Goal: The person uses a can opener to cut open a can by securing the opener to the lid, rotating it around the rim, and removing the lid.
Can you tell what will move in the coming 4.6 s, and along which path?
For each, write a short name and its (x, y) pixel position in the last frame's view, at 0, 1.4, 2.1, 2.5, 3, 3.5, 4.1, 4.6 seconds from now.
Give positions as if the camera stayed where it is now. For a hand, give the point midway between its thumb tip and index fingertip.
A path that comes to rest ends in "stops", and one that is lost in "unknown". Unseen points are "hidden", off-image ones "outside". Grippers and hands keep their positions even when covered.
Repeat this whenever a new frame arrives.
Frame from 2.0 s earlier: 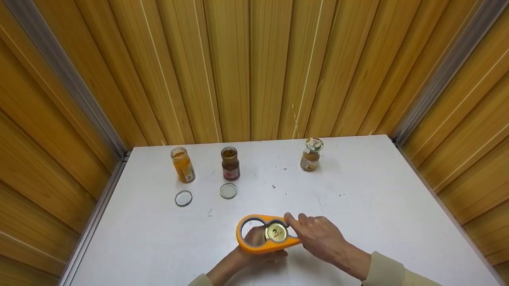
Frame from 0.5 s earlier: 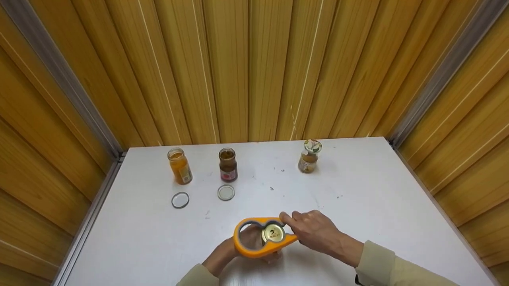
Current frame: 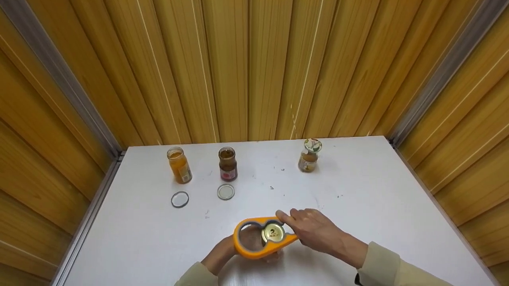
right hand: (291, 225) (302, 239) (304, 234) (302, 229) (300, 227) stops

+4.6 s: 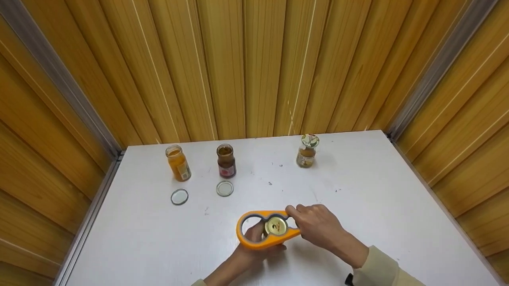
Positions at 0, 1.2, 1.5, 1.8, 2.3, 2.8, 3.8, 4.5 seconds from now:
orange and gray jar opener: (274, 228) (281, 220) (282, 219) (284, 218) (286, 218) (287, 216) stops
glass jar of orange fruit: hidden (271, 218) (271, 208) (270, 197) (270, 185) (270, 177) (267, 158) (266, 153)
gold metal jar lid: (276, 226) (285, 218) (286, 217) (286, 217) (289, 216) (290, 215) stops
left hand: (288, 232) (286, 219) (282, 210) (278, 199) (278, 186) (276, 175) (272, 159) (268, 155)
right hand: (298, 220) (307, 212) (308, 213) (309, 213) (311, 213) stops

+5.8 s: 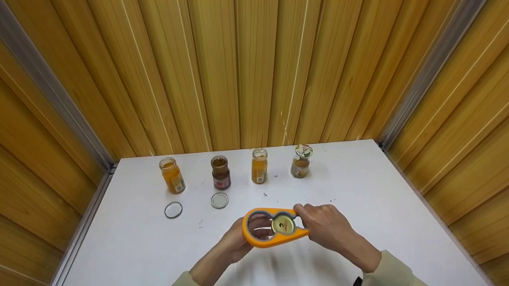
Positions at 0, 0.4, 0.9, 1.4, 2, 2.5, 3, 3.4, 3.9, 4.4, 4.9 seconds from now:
orange and gray jar opener: (279, 226) (278, 229) (276, 238) (273, 243) (274, 243) (277, 243) (283, 246) (287, 250) stops
gold metal jar lid: (283, 225) (282, 229) (281, 237) (278, 242) (277, 243) (274, 246) (254, 220) (253, 206) (259, 197) (264, 197) (264, 199)
left hand: (273, 218) (274, 227) (277, 236) (277, 238) (276, 239) (273, 243) (255, 223) (255, 209) (260, 199) (265, 199) (263, 204)
right hand: (305, 221) (304, 225) (302, 232) (298, 237) (298, 236) (297, 234) (305, 239) (308, 244) stops

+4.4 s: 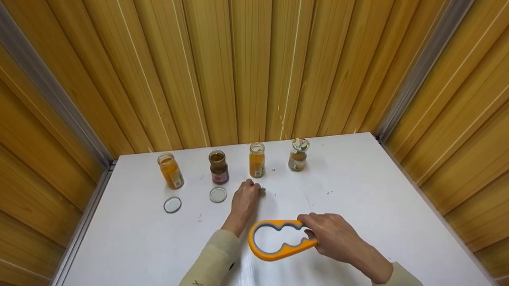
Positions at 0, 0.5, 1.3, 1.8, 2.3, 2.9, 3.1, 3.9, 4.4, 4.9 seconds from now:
orange and gray jar opener: (285, 238) (285, 238) (286, 237) (292, 235) (312, 226) (345, 208) (352, 207) (361, 215) (363, 214) (356, 212)
jar with floral patterned lid: (298, 155) (298, 155) (298, 155) (298, 155) (298, 155) (298, 155) (298, 155) (301, 153) (303, 163) (301, 189)
left hand: (263, 192) (261, 197) (259, 197) (265, 189) (272, 184) (290, 168) (294, 160) (307, 146) (311, 157) (310, 185)
right hand: (306, 233) (305, 233) (306, 234) (311, 233) (332, 227) (365, 215) (373, 216) (381, 224) (384, 224) (375, 221)

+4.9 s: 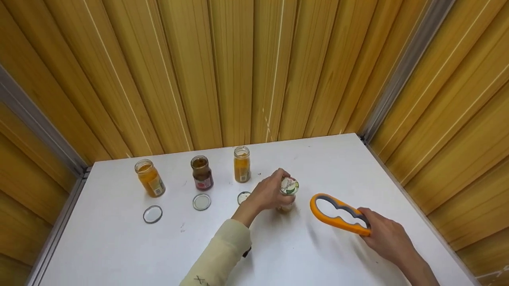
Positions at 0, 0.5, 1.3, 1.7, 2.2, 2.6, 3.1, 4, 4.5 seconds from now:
orange and gray jar opener: (343, 216) (332, 212) (309, 222) (291, 226) (262, 242) (251, 247) (247, 248) stops
jar with floral patterned lid: (287, 195) (277, 222) (255, 254) (246, 253) stops
left hand: (296, 190) (287, 219) (263, 253) (255, 251) (262, 255) stops
right hand: (362, 225) (352, 220) (327, 228) (309, 230) (284, 237) (273, 240) stops

